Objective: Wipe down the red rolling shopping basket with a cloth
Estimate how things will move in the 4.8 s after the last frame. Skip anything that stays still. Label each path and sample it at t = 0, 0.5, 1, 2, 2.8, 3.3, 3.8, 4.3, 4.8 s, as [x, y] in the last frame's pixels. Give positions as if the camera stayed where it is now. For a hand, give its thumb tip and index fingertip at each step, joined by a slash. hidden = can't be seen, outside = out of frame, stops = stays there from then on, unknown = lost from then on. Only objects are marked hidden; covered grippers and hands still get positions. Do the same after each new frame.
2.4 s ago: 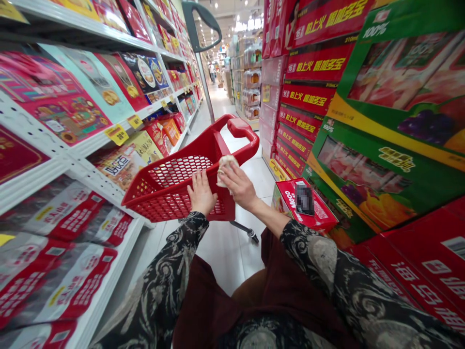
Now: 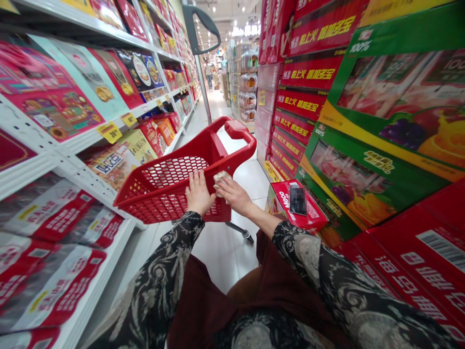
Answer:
red rolling shopping basket: [189, 176] [188, 177] [189, 176] [192, 175] [195, 173] [194, 172] [199, 171] stops
white cleaning cloth: [221, 181] [251, 142] [229, 157] [228, 179] [224, 186] [216, 175] [218, 182] [218, 180] [225, 196]
left hand: [213, 193]/[202, 170] [214, 193]/[202, 170] [214, 194]/[202, 171] [222, 190]/[212, 167] [208, 197]/[202, 174] [210, 198]/[203, 174] [213, 198]/[214, 180] [214, 195]/[211, 177] [223, 196]/[220, 181]
right hand: [223, 195]/[216, 190] [249, 157]/[241, 141] [232, 171]/[222, 161] [232, 190]/[223, 186] [226, 194]/[219, 192] [220, 189]/[211, 184] [222, 189]/[212, 181] [219, 177]/[211, 171] [227, 190]/[219, 181]

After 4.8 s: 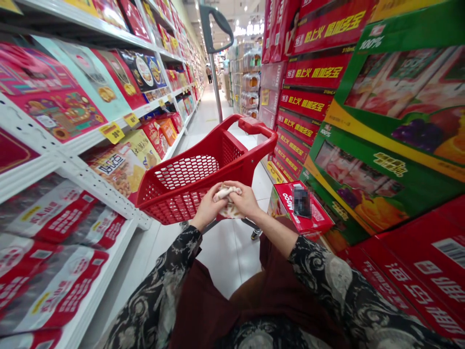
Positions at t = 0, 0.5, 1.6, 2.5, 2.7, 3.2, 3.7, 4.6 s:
white cleaning cloth: [228, 199] [233, 221] [250, 219] [228, 226] [227, 219] [228, 216] [223, 218] [225, 175]
left hand: [226, 199]/[223, 182] [231, 214]/[226, 211] [246, 233]/[248, 228] unknown
right hand: [230, 193]/[222, 183] [244, 208]/[240, 209] [250, 211]/[251, 209] [224, 233]/[221, 207] [231, 229]/[223, 210] [229, 221]/[221, 204] [224, 217]/[216, 204] [224, 179]/[217, 171]

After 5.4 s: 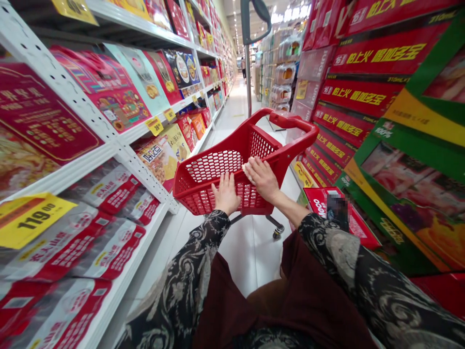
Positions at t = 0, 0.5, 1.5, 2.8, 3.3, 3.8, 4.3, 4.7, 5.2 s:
white cleaning cloth: [248, 172] [242, 178] [228, 185] [244, 184] [271, 151] [265, 167] [249, 172] [258, 152] [247, 180]
left hand: [237, 195]/[232, 173] [224, 197]/[218, 177] [214, 202]/[209, 181] [230, 199]/[227, 179] [240, 188]/[237, 168] [243, 190]/[238, 168] [245, 189]/[239, 168] [244, 189]/[239, 168] [242, 184]/[242, 168]
right hand: [251, 176]/[244, 167] [246, 186]/[238, 177] [231, 198]/[222, 193] [251, 192]/[241, 185] [275, 162]/[267, 151] [271, 173]/[263, 164] [252, 183]/[245, 177] [260, 162]/[252, 152] [248, 187]/[241, 178]

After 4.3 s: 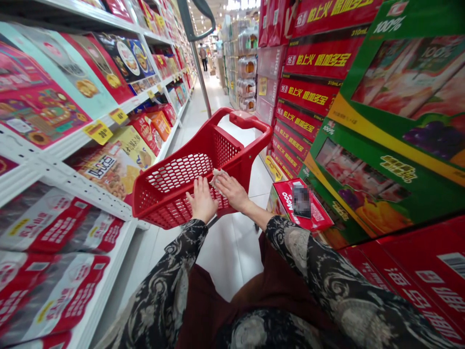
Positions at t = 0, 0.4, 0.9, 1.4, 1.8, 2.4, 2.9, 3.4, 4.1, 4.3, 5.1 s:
red rolling shopping basket: [201, 172] [198, 173] [197, 171] [196, 173] [196, 173] [199, 173] [200, 172] [197, 182] stops
white cleaning cloth: [217, 179] [222, 160] [214, 190] [221, 183] [210, 195] [189, 192] [201, 219] [207, 216] [231, 232] [239, 234] [234, 232]
left hand: [215, 199]/[206, 177] [214, 199]/[205, 177] [210, 195]/[209, 178] [223, 187]/[228, 180] [219, 195]/[219, 187] [188, 197]/[184, 183] [194, 218]/[200, 205] [215, 213]/[215, 207] [231, 237]/[229, 230] [238, 237]/[236, 229] [237, 233]/[231, 225]
right hand: [222, 191]/[214, 185] [226, 170]/[216, 161] [217, 197]/[208, 189] [221, 190]/[223, 170] [216, 207]/[216, 182] [219, 182]/[209, 170] [222, 186]/[212, 173] [212, 223]/[203, 212] [227, 228]/[231, 220] [238, 226]/[240, 221] [241, 232]/[240, 221]

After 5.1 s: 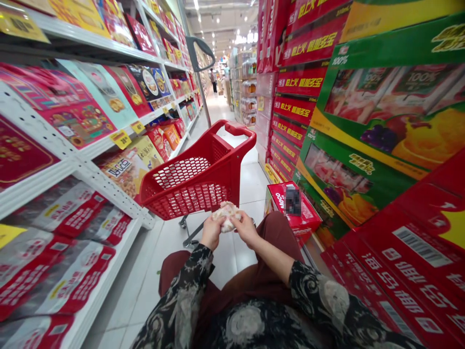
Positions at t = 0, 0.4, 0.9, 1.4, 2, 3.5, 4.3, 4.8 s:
red rolling shopping basket: [198, 176] [198, 176] [198, 176] [198, 176] [198, 176] [197, 169] [202, 170] [206, 171]
white cleaning cloth: [227, 216] [222, 206] [225, 206] [220, 213] [221, 214] [226, 157] [212, 171] [213, 176]
left hand: [228, 216]/[224, 211] [230, 209]/[228, 204] [230, 201]/[229, 198] [228, 198]/[229, 197] [222, 208]/[220, 207] [190, 198]/[186, 181] [196, 199]/[192, 180] [203, 201]/[202, 182]
right hand: [232, 216]/[232, 208] [221, 217]/[221, 198] [230, 202]/[235, 192] [220, 221]/[213, 201] [223, 217]/[215, 202] [229, 170]/[222, 156] [215, 171]/[209, 164] [213, 187]/[207, 178]

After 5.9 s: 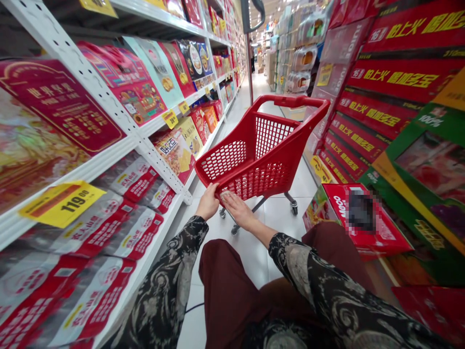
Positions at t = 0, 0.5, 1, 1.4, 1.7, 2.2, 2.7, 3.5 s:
red rolling shopping basket: [256, 153] [255, 155] [254, 153] [253, 153] [252, 154] [252, 156] [252, 157] [245, 158]
white cleaning cloth: [224, 197] [233, 180] [244, 172] [244, 185] [248, 179] [250, 184] [248, 165] [255, 170]
left hand: [215, 199]/[220, 183] [222, 195]/[226, 179] [233, 196]/[232, 175] [233, 198]/[231, 178] [237, 195]/[231, 176] [244, 191]/[242, 171] [245, 190]/[240, 172] [238, 187]/[234, 171]
right hand: [230, 209]/[221, 202] [238, 189]/[229, 182] [250, 181]/[243, 172] [249, 193]/[241, 187] [255, 189]/[247, 179] [254, 192]/[248, 185] [254, 175]/[246, 167] [260, 179]/[253, 170]

